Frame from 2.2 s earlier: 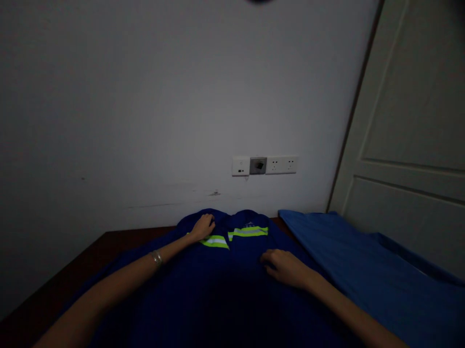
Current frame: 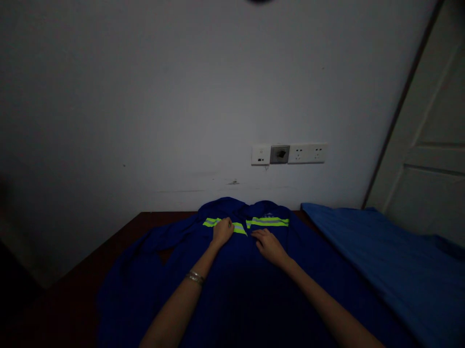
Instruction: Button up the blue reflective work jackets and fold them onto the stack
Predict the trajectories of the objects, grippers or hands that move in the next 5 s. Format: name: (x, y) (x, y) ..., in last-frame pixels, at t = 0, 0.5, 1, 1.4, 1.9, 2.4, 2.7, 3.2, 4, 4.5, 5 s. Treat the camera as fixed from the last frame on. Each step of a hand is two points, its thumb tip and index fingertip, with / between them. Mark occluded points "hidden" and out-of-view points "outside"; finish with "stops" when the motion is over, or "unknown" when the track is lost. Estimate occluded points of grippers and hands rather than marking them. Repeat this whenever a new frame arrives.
left hand: (231, 225)/(231, 226) (232, 224)/(232, 225) (231, 225)/(232, 226) (235, 218)/(234, 222) (248, 238)/(251, 235) (247, 233)/(246, 230) (233, 214)/(230, 212) (231, 215)/(228, 213) (236, 220)/(234, 218) (246, 230)/(245, 228) (248, 226)/(248, 218)
right hand: (258, 242)/(250, 236) (246, 222)/(242, 220) (247, 208)/(245, 209) (254, 196)/(253, 196) (254, 197)/(253, 197) (252, 199)/(253, 198) (255, 200)/(255, 202) (246, 240)/(247, 238) (258, 233)/(258, 237) (269, 223)/(268, 227) (261, 227)/(260, 223)

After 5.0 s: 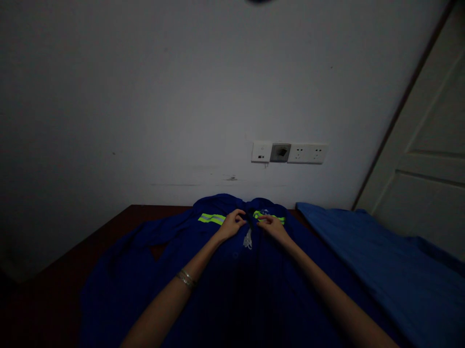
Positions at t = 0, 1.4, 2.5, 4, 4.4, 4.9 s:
left hand: (245, 223)/(246, 215) (246, 227)/(246, 226) (250, 223)/(251, 225) stops

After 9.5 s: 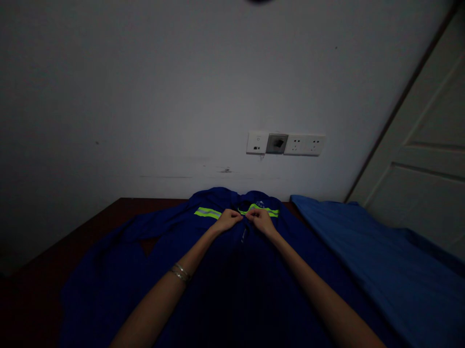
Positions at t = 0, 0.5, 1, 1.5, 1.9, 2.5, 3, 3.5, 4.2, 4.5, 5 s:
dark blue work jacket with reflective stripes: (236, 258) (236, 258) (235, 258) (235, 258) (236, 261) (232, 273) (231, 275) (232, 274) (231, 278) (233, 277) (234, 271)
left hand: (243, 218)/(243, 224) (248, 220)/(245, 213) (243, 220)/(244, 216) (241, 217)/(243, 213) (237, 207)/(241, 207) (230, 256)/(234, 253) (225, 254)/(239, 240) (227, 256)/(231, 252) (232, 250)/(237, 249) (242, 250)/(248, 250) (246, 250)/(250, 251)
right hand: (247, 216)/(245, 218) (248, 214)/(246, 216) (248, 216)/(246, 218) (247, 214)/(245, 217) (250, 207)/(248, 207) (239, 259)/(245, 259) (248, 261)/(250, 259) (250, 255)/(258, 254) (265, 238)/(261, 236) (260, 247)/(251, 241) (255, 247)/(249, 243)

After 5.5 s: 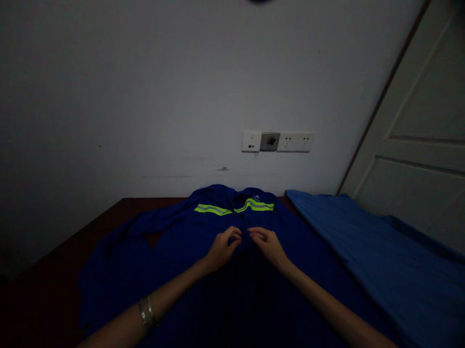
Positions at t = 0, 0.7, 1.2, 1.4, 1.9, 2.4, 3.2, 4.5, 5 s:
right hand: (251, 235)/(245, 232) (249, 237)/(243, 234) (248, 237)/(243, 235) (248, 238)/(242, 236) (249, 239)/(242, 236) (251, 234)/(243, 235) (250, 234)/(245, 232) (245, 242)/(243, 243) (246, 242)/(242, 243)

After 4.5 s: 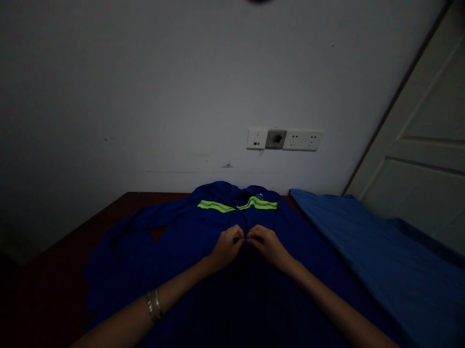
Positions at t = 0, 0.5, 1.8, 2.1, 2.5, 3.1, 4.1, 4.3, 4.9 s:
left hand: (242, 240)/(244, 241) (244, 239)/(242, 232) (243, 238)/(246, 234) (243, 241)/(247, 236) (243, 238)/(245, 238) (244, 236)/(244, 238) (245, 240)/(246, 239) (243, 241)/(245, 237) (216, 237)/(219, 236)
right hand: (249, 240)/(246, 241) (249, 240)/(245, 241) (249, 238)/(246, 239) (249, 237)/(246, 240) (249, 238)/(247, 240) (251, 236)/(247, 238) (256, 236)/(251, 233) (256, 236)/(259, 242) (255, 256)/(247, 258)

